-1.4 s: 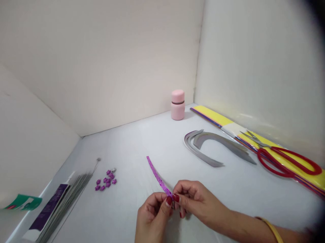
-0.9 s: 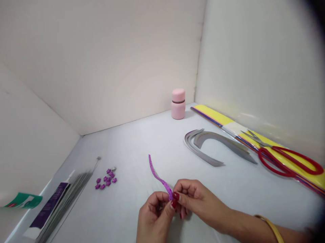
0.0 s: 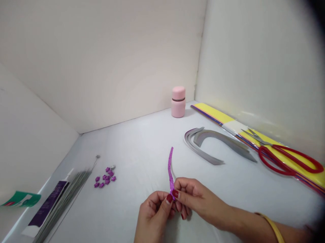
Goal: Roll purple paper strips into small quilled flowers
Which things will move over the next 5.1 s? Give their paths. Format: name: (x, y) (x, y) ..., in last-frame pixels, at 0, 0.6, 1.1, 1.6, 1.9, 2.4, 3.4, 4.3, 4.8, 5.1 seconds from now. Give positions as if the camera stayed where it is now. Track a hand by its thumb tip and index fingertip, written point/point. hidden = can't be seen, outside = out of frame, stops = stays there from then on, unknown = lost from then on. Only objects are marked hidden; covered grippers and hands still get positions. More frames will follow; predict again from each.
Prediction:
purple paper strip: (171, 180) (173, 182) (171, 181) (172, 181) (171, 180) (170, 180) (172, 180) (164, 180) (171, 182) (174, 184)
left hand: (174, 195)/(175, 205) (171, 196)/(172, 208) (169, 191)/(171, 206) (172, 194)/(172, 208) (167, 189)/(173, 206) (169, 193)/(173, 208) (170, 193)/(171, 205) (172, 194)/(171, 204) (174, 199)/(173, 208) (171, 199)/(171, 206)
right hand: (171, 193)/(178, 200) (170, 203)/(176, 205) (170, 200)/(177, 203) (170, 202)/(176, 204) (170, 202)/(177, 203) (171, 202)/(177, 203) (171, 201)/(176, 202) (176, 190)/(172, 190) (179, 197)/(171, 202) (172, 200)/(172, 206)

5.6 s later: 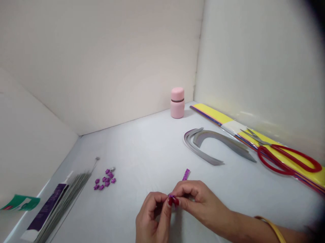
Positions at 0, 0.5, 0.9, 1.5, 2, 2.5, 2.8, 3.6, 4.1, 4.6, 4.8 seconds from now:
left hand: (171, 200)/(171, 206) (170, 199)/(170, 196) (168, 193)/(169, 197) (170, 194)/(171, 198) (165, 196)/(168, 199) (164, 202)/(170, 198) (168, 203)/(177, 196) (169, 195)/(172, 201) (170, 196)/(173, 196) (170, 194)/(170, 199) (170, 193)/(169, 200)

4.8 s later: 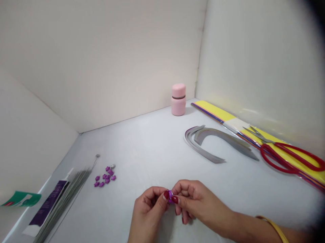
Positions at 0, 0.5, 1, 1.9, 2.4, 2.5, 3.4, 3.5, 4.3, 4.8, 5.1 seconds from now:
left hand: (169, 191)/(169, 197) (171, 198)/(175, 192) (172, 200)/(175, 196) (167, 200)/(174, 196) (170, 196)/(171, 191) (170, 197)/(173, 195) (169, 195)/(173, 199) (170, 195)/(174, 193) (169, 192)/(170, 194) (168, 200)/(175, 193) (169, 195)/(170, 194)
right hand: (170, 197)/(172, 203) (170, 196)/(175, 202) (171, 198)/(174, 202) (170, 193)/(171, 198) (171, 190)/(172, 197) (171, 190)/(174, 198) (171, 196)/(175, 206) (172, 191)/(175, 201) (171, 194)/(174, 201) stops

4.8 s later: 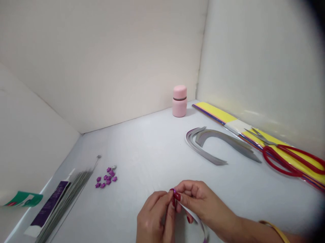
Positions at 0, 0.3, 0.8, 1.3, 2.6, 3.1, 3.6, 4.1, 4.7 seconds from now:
left hand: (170, 202)/(177, 195) (171, 197)/(172, 196) (173, 198)/(173, 193) (170, 195)/(170, 197) (167, 202)/(175, 196) (174, 197)/(175, 195) (169, 193)/(170, 197) (168, 201)/(175, 193) (172, 196)/(173, 198)

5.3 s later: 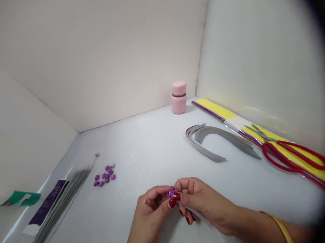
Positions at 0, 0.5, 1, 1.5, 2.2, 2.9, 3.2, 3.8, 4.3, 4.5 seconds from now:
left hand: (172, 196)/(173, 193) (170, 192)/(170, 194) (169, 189)/(169, 192) (167, 197)/(171, 194) (173, 196)/(174, 192) (170, 192)/(171, 192) (169, 194)/(171, 192) (168, 195)/(172, 189) (172, 196)/(174, 195) (171, 194)/(174, 194)

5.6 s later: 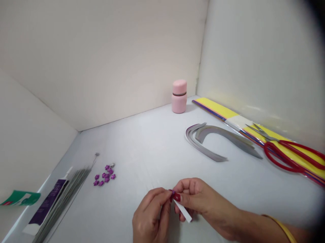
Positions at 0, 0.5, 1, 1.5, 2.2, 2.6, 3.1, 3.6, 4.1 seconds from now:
left hand: (166, 200)/(175, 195) (170, 195)/(170, 190) (172, 191)/(173, 197) (170, 191)/(171, 195) (171, 194)/(172, 197) (168, 197)/(173, 196) (170, 197)/(176, 192) (173, 194)/(172, 197) (169, 191)/(168, 193)

